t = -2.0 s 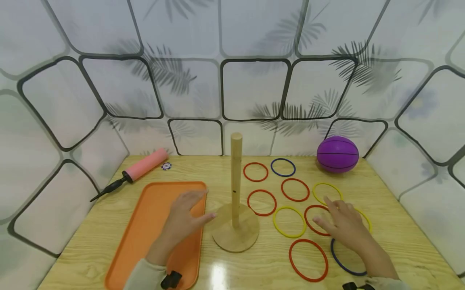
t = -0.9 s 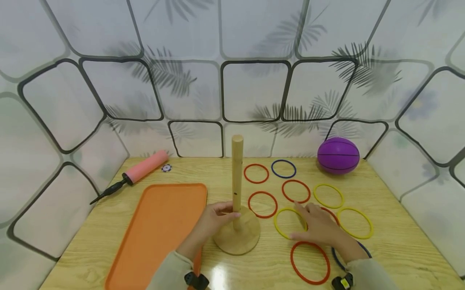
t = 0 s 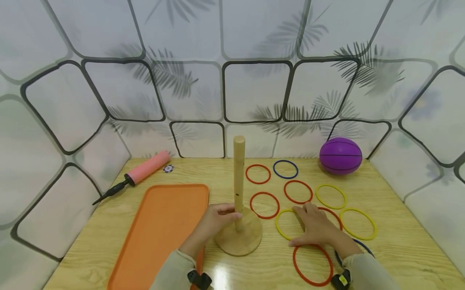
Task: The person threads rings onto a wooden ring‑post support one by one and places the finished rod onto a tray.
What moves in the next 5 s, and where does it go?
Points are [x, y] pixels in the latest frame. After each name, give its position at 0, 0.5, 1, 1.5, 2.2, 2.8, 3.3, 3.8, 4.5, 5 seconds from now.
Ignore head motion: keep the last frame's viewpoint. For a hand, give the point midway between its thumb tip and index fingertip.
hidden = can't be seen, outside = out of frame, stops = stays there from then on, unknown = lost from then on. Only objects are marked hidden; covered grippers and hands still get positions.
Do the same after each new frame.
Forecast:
yellow plastic ring: [292, 225] [294, 223] [295, 217] [300, 204] [301, 182] [299, 163] [290, 146] [267, 141] [249, 158] [249, 182]
left hand: [242, 211] [242, 211] [242, 210] [242, 211] [242, 211] [238, 217] [228, 228] stops
right hand: [289, 225] [291, 222] [293, 216] [298, 203] [299, 181] [297, 163] [288, 147] [265, 141] [248, 158] [247, 183]

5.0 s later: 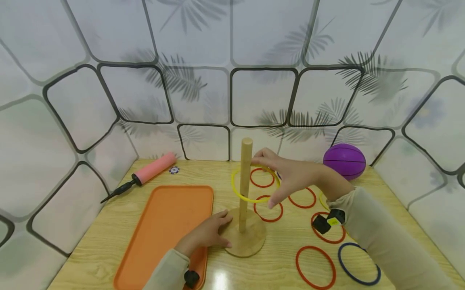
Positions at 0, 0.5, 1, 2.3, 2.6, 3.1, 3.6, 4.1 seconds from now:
yellow plastic ring: [256, 183] [254, 204] [250, 225] [249, 233] stops
right hand: [253, 183] [252, 203] [249, 223] [248, 231] [249, 230] [262, 222] [292, 227] [331, 238]

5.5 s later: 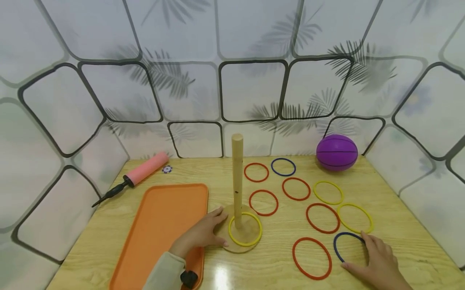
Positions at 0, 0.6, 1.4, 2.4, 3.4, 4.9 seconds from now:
blue plastic ring: [354, 252] [359, 233] [335, 192] [297, 155] [254, 137] [246, 199]
right hand: [352, 245] [358, 232] [334, 187] [297, 148] [257, 125] [247, 191]

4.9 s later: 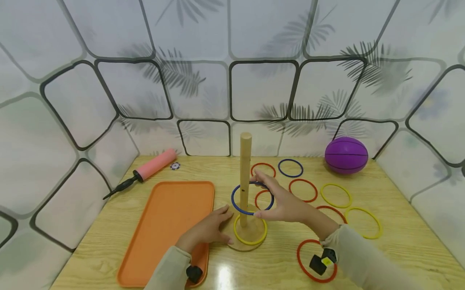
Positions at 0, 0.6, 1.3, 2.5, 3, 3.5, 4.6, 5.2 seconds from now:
blue plastic ring: [253, 198] [250, 223] [253, 225] stops
red plastic ring: [317, 260] [317, 260] [317, 260] [317, 260] [317, 260] [316, 259] [318, 243] [312, 208]
right hand: [254, 190] [250, 214] [251, 220] [273, 221] [298, 234] [307, 251] [309, 235] [304, 202]

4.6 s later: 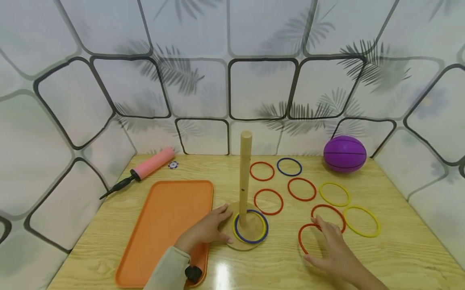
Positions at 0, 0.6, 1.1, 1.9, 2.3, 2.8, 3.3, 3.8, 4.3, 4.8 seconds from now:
red plastic ring: [318, 242] [312, 208] [309, 174] [292, 134] [263, 132] [249, 152] [246, 173] [246, 198] [248, 218] [252, 227]
right hand: [308, 235] [303, 202] [301, 169] [282, 129] [254, 126] [240, 143] [238, 172] [237, 199] [239, 211] [242, 217]

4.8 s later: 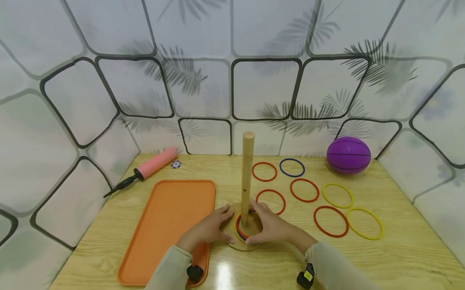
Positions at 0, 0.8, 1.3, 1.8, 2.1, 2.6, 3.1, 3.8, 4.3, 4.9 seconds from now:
yellow plastic ring: [365, 224] [365, 224] [365, 224] [365, 224] [365, 224] [365, 224] [364, 224] [370, 224] [360, 206] [332, 182]
right hand: [244, 217] [261, 217] [301, 208] [341, 205] [356, 212] [364, 218] [364, 219] [373, 216] [357, 199] [331, 176]

